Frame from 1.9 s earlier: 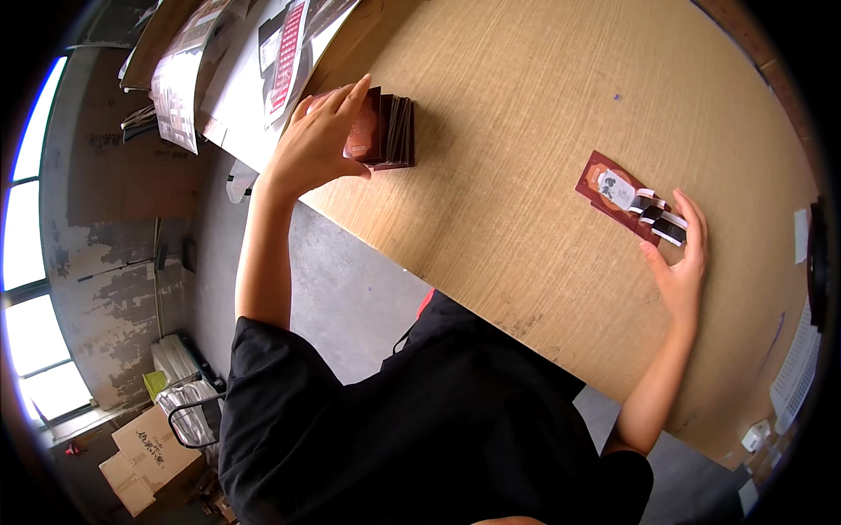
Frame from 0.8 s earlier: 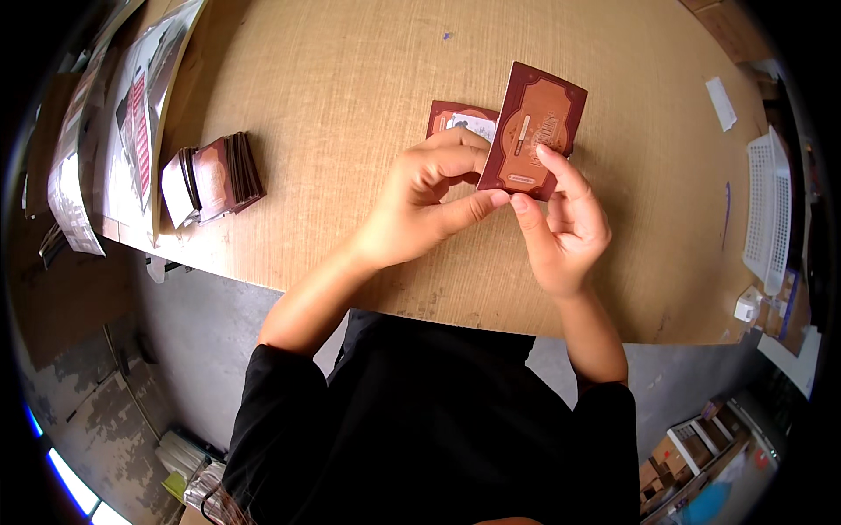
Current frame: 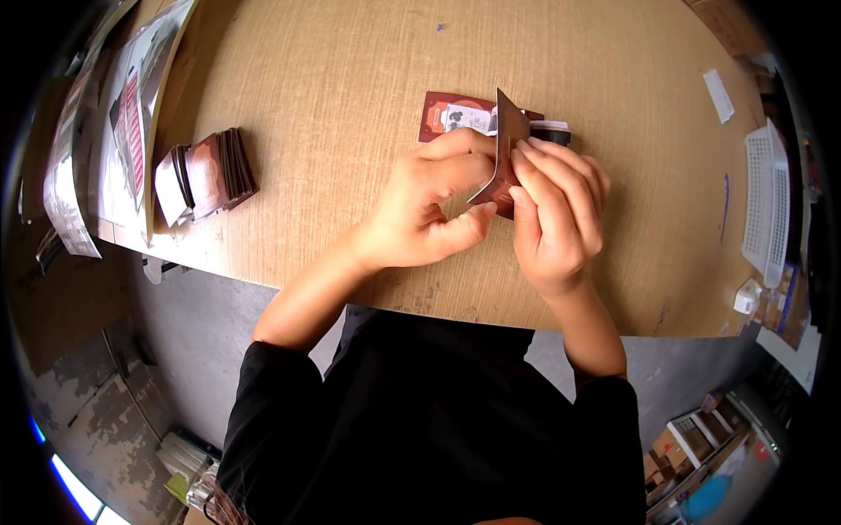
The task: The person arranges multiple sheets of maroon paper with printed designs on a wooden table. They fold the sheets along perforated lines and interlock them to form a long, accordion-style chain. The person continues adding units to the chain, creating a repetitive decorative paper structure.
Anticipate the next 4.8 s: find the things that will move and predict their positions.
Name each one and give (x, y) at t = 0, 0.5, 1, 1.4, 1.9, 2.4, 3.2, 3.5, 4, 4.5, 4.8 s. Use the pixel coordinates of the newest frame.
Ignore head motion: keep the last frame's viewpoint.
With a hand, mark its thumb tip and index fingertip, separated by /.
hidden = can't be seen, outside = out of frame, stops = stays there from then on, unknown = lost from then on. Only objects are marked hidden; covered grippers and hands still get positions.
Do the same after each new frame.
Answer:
maroon printed card: (505, 155) (491, 163) (417, 139) (427, 120) (452, 113) stops
maroon printed card: hidden hidden hidden hidden hidden hidden (202, 177) (281, 145) (541, 150) (531, 141) (537, 148)
left hand: (480, 209)/(490, 191) (460, 190)/(468, 182) (368, 145)/(391, 144) (383, 109)/(399, 117) (415, 106)/(397, 116) (265, 160)/(255, 126) (217, 210)/(189, 137) (306, 208)/(248, 100) (526, 223)/(507, 79) (512, 199)/(515, 184) (514, 207)/(515, 188)
right hand: (506, 179)/(520, 158) (572, 152)/(557, 155) (576, 150)/(562, 153) (567, 152)/(568, 150) (573, 152)/(574, 151) (611, 152)/(602, 146) (597, 146)/(588, 143) (571, 166)/(562, 152) (547, 199)/(566, 154) (519, 193)/(556, 141) (526, 186)/(554, 151)

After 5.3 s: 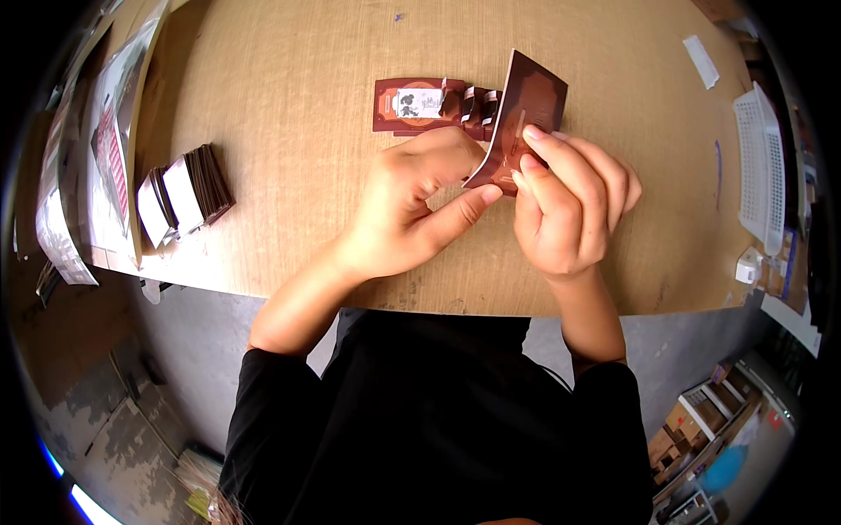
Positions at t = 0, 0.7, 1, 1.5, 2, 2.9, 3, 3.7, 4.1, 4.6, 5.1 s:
maroon printed card: (523, 125) (496, 143) (480, 155) (432, 159) (419, 183) (361, 111) (365, 104) (394, 107) (418, 106) (389, 111) (389, 111)
left hand: (490, 198)/(492, 181) (480, 196)/(473, 183) (451, 187)/(455, 186) (393, 188)/(395, 188) (399, 223)/(398, 205) (329, 109)/(328, 117) (331, 103)/(330, 112) (392, 135)/(366, 52) (420, 139)/(428, 70) (375, 148)/(354, 36) (204, 226)/(175, 152)
right hand: (523, 157)/(531, 158) (497, 159)/(519, 167) (548, 138)/(546, 142) (533, 143)/(543, 136) (469, 180)/(493, 140) (491, 170)/(505, 139) (494, 168)/(507, 138) (552, 133)/(581, 95) (508, 145)/(527, 75) (519, 140)/(538, 71) (534, 129)/(561, 74)

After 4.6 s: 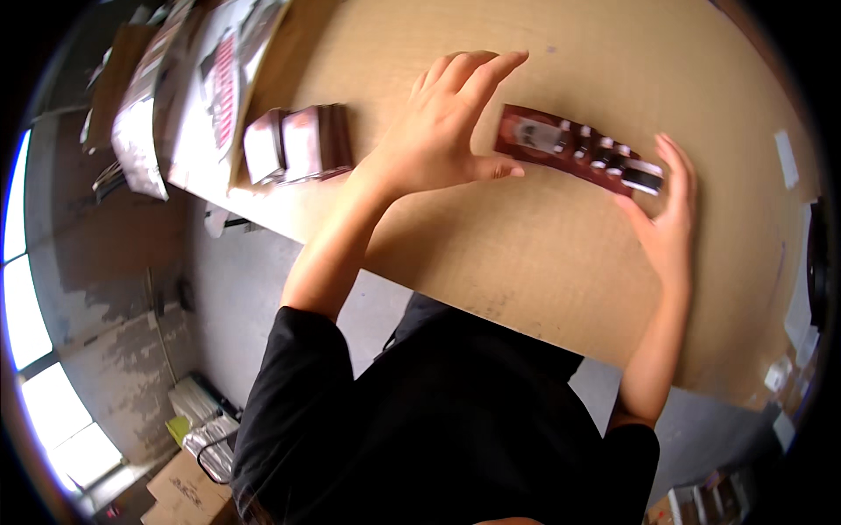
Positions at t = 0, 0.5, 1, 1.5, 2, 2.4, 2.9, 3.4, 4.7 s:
maroon printed card: hidden (299, 145) (313, 141) (632, 209) (637, 194) (632, 190) (638, 196) (619, 200) (520, 132)
left hand: (512, 163)/(524, 58) (311, 180)/(304, 100) (329, 184)/(317, 84) (596, 259)/(664, 152) (616, 218)/(623, 199) (617, 228)/(618, 213) (622, 241)/(609, 227) (602, 213)/(600, 209) (482, 106)/(456, 122)
right hand: (628, 194)/(660, 139) (645, 189)/(678, 147) (667, 192)/(692, 163) (655, 215)/(678, 175) (637, 213)/(666, 196) (610, 217)/(647, 188) (638, 214)/(649, 212) (702, 209)/(693, 213) (683, 210)/(682, 202)

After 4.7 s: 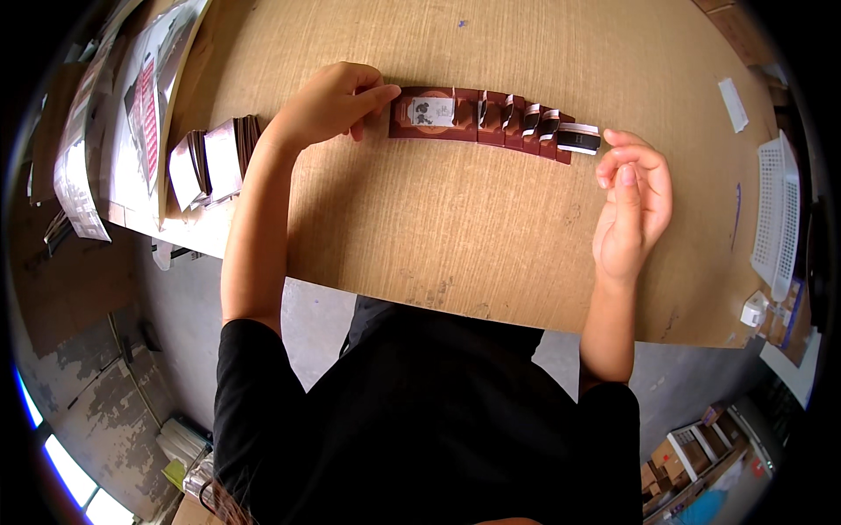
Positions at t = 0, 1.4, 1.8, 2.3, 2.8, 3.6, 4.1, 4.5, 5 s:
maroon printed card: (432, 113) (463, 114) stops
maroon printed card: hidden (219, 156) (524, 201) (564, 186) (560, 184) (571, 128) (558, 153) (565, 157) (544, 150)
left hand: (393, 93)/(369, 114) (257, 188)/(216, 100) (502, 239)/(565, 120) (518, 166)/(539, 145) (514, 168)/(539, 156) (534, 171)/(545, 153) (543, 202)/(536, 182) (540, 194)/(537, 186) (519, 166)/(509, 160)
right hand: (619, 164)/(617, 157) (623, 160)/(611, 150) (536, 213)/(537, 156) (596, 168)/(594, 153) (596, 164)/(598, 148) (543, 184)/(583, 140) (551, 179)/(576, 150) (598, 164)/(600, 167) (626, 151)/(618, 155)

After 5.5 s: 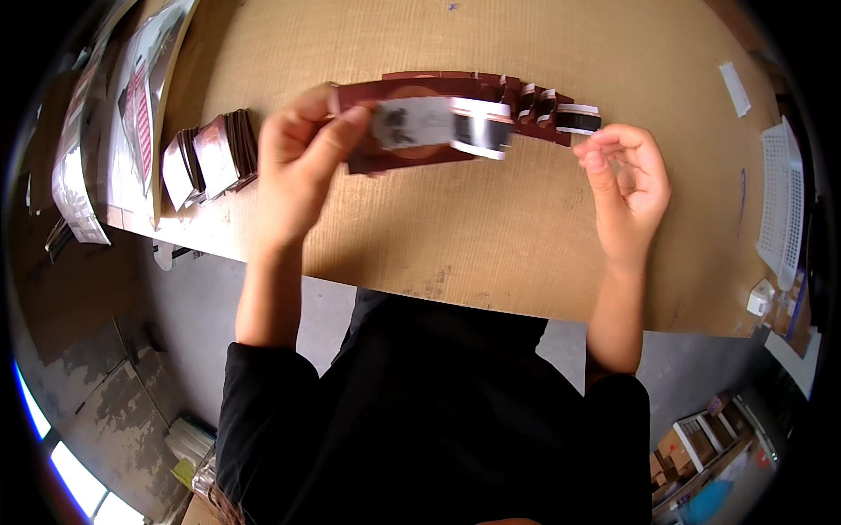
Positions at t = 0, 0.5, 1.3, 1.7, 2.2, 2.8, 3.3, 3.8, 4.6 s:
maroon printed card: (410, 125) (389, 86) (397, 95) stops
maroon printed card: hidden hidden (217, 156) (222, 155) (218, 156) (217, 154) (226, 151) (222, 150) (218, 102)
left hand: (355, 113)/(361, 130) (350, 75)/(361, 92) (226, 193)/(204, 112) (231, 194)/(207, 120) (235, 194)/(201, 123) (236, 194)/(203, 124) (259, 178)/(220, 120) (245, 167)/(227, 116) (170, 148)/(166, 120)
right hand: (582, 147)/(595, 143) (579, 151)/(587, 149) (593, 148)/(591, 144) (588, 143)/(585, 140) (585, 142)/(584, 141) (576, 143)/(575, 142) (569, 145)/(568, 143) (566, 146)/(566, 145) (558, 148)/(559, 150)

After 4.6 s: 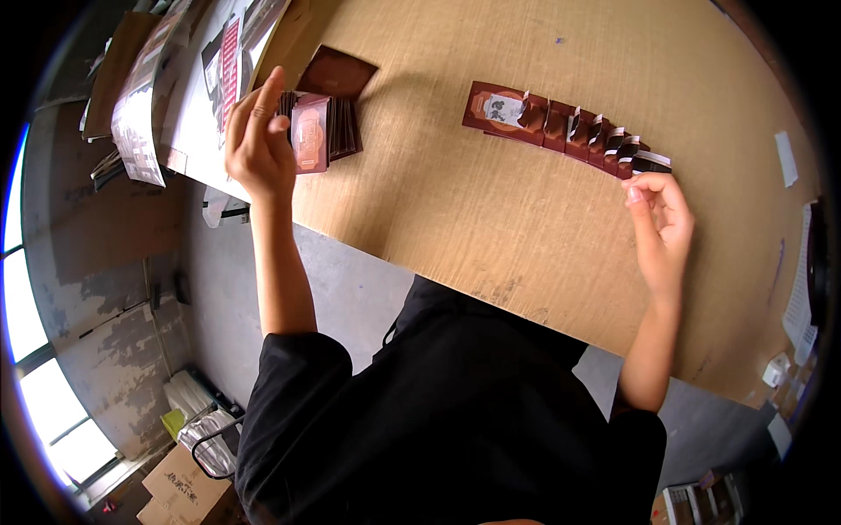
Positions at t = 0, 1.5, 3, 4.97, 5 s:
maroon printed card: (336, 72) (515, 168) (596, 236) (442, 106) (444, 103)
left hand: (280, 100)/(278, 74) (427, 120)/(501, 127) (555, 248)/(567, 223) (410, 101)/(414, 85) (405, 92)/(409, 74)
right hand: (631, 188)/(631, 190) (593, 232)/(574, 181) (628, 230)/(651, 215) (597, 243)/(610, 232) (598, 243)/(611, 232)

